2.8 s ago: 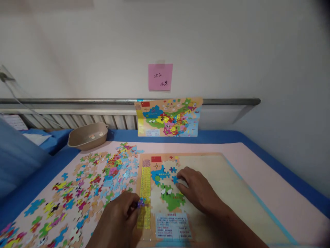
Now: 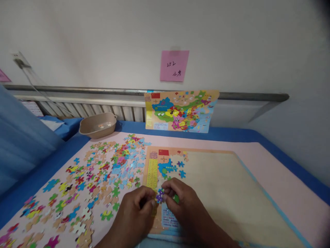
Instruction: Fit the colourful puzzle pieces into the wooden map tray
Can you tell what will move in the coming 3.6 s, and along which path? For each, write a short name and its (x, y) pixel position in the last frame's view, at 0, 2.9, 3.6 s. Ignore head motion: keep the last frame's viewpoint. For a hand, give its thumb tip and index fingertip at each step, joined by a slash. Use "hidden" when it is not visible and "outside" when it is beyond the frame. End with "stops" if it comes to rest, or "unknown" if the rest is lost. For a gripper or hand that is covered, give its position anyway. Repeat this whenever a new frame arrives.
purple and blue puzzle piece: (160, 196) (173, 163) (173, 163)
left hand: (151, 201)/(156, 202) (155, 212)/(158, 216) (156, 209)/(159, 216)
right hand: (167, 198)/(162, 194) (175, 162)/(175, 162) (175, 162)/(175, 163)

